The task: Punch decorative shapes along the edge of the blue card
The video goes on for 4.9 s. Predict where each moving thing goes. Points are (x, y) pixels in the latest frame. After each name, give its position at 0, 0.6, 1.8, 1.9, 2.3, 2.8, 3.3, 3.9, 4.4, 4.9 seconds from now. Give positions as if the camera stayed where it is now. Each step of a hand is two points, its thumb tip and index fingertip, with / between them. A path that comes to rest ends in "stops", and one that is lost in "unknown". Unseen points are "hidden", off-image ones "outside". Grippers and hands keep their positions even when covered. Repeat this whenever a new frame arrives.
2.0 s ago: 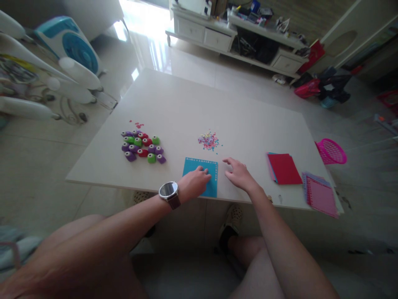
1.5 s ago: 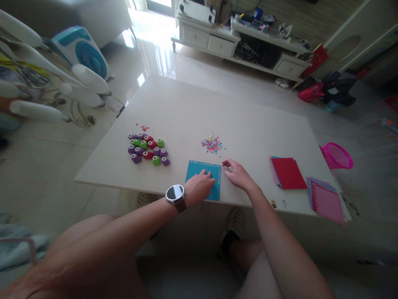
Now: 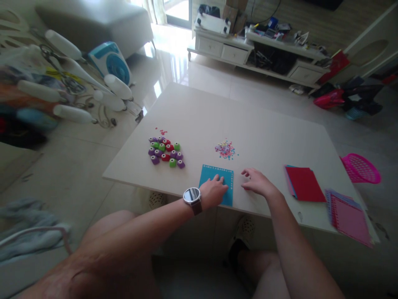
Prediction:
red craft punch: (248, 175) (272, 184) (278, 179) stops
green craft punch: (177, 147) (177, 147) (177, 147) (177, 147) (177, 147) (177, 147) (180, 149) (225, 165) (241, 168) (243, 165)
left hand: (220, 194)/(223, 193) (217, 196)/(222, 193) (187, 163)/(192, 164) (186, 164)/(192, 165) (179, 143)/(186, 141) (169, 145)/(175, 137) (177, 151)/(182, 148) (224, 164)/(222, 158) (227, 192)/(229, 181) (234, 175)/(234, 172)
right hand: (244, 183)/(241, 177) (273, 189)/(268, 184) (247, 177)/(247, 169) (246, 179)/(245, 171) (249, 179)/(247, 170) (249, 180)/(244, 171) (247, 179)/(243, 172) (227, 174)/(228, 166) (237, 168)/(240, 166) (245, 163)/(246, 163)

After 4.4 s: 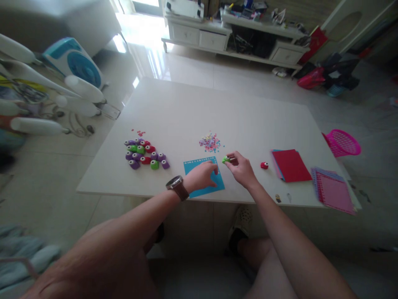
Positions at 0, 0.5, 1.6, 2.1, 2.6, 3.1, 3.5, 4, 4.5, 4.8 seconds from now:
green craft punch: (226, 160) (226, 156) (221, 156) (222, 156) (221, 156) (221, 155) (221, 156) (219, 155) (228, 167) (227, 173)
left hand: (215, 186)/(217, 175) (219, 168)/(220, 165) (224, 150)/(224, 155) (219, 154)/(222, 156) (218, 155)/(221, 157) (217, 155)/(220, 155) (218, 157)/(219, 155) (216, 154)/(222, 154) (214, 191)/(220, 188) (211, 196)/(218, 191)
right hand: (222, 161)/(226, 158) (229, 154)/(231, 153) (217, 161)/(221, 156) (217, 161)/(221, 156) (216, 161)/(221, 157) (216, 161)/(222, 157) (216, 161)/(221, 156) (219, 157)/(223, 154) (231, 169)/(228, 167) (230, 175)/(227, 174)

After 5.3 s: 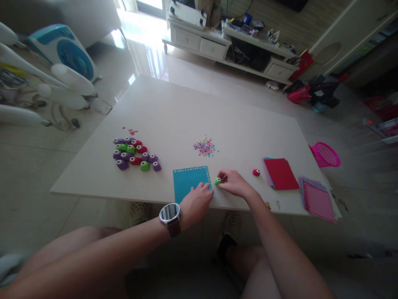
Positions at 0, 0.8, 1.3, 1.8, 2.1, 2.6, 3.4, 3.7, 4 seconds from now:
left hand: (205, 199)/(210, 199) (207, 198)/(210, 198) (203, 192)/(205, 184) stops
right hand: (221, 185)/(218, 182) (219, 189)/(217, 186) (220, 191)/(215, 187) (214, 187)/(215, 186) (214, 186)/(214, 185) (213, 187)/(213, 185) (213, 187)/(218, 185) (214, 186)/(218, 185) (217, 185)/(221, 182)

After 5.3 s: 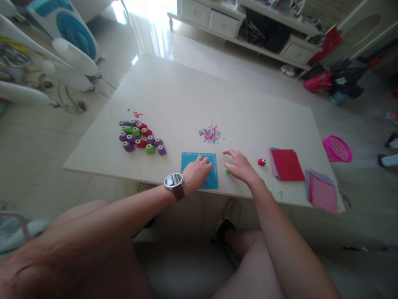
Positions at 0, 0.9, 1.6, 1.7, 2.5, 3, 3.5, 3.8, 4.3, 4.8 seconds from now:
blue card: (199, 170) (199, 170) (192, 156) (190, 156) (188, 151) (187, 165) (195, 168) stops
left hand: (205, 179)/(210, 172) (204, 178)/(208, 173) (195, 155)/(200, 152) (190, 152)/(196, 149) (189, 159)/(192, 158) (191, 163)/(197, 164) (200, 164)/(204, 161) (195, 159)/(196, 156) (181, 152)/(185, 151) (174, 149)/(180, 149)
right hand: (227, 164)/(221, 156) (247, 167)/(246, 169) (227, 167)/(227, 157) stops

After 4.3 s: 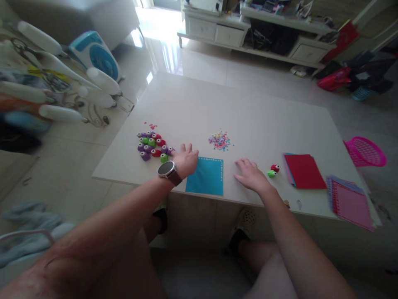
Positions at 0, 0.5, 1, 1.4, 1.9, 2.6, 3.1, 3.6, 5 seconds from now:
purple craft punch: (176, 158) (178, 158) (212, 159) (217, 167) (232, 168) (237, 178) (240, 179) (232, 180) (233, 180)
left hand: (192, 160)/(196, 159) (186, 157)/(191, 157) (218, 166)/(215, 156) (215, 173)/(219, 159) (210, 176)/(217, 170) (247, 243)/(244, 238) (233, 204)/(231, 202) (216, 198)/(220, 192) (217, 193)/(222, 193)
right hand: (236, 174)/(235, 164) (236, 174)/(235, 164) (221, 171)/(221, 159) (218, 170)/(217, 165) (233, 170)/(230, 169) (236, 178)/(234, 178) (241, 181)/(238, 181) (233, 181)/(232, 180) (233, 183)/(232, 183)

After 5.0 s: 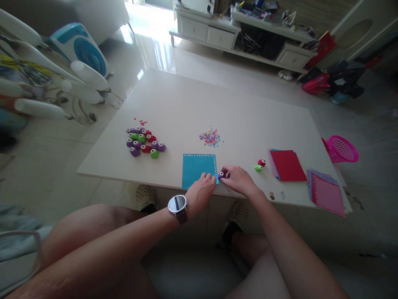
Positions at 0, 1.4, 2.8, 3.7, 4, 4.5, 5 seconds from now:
purple craft punch: (223, 174) (220, 178) (221, 177) (226, 174) (231, 174) hidden hidden
left hand: (207, 187)/(212, 187) (206, 186)/(211, 186) (203, 184)/(219, 175) (205, 189)/(211, 188) stops
right hand: (222, 177)/(222, 177) (218, 179)/(220, 178) (219, 177)/(223, 177) (226, 178)/(222, 174) (233, 174)/(228, 173) (228, 171)/(221, 163) (222, 171)/(216, 167)

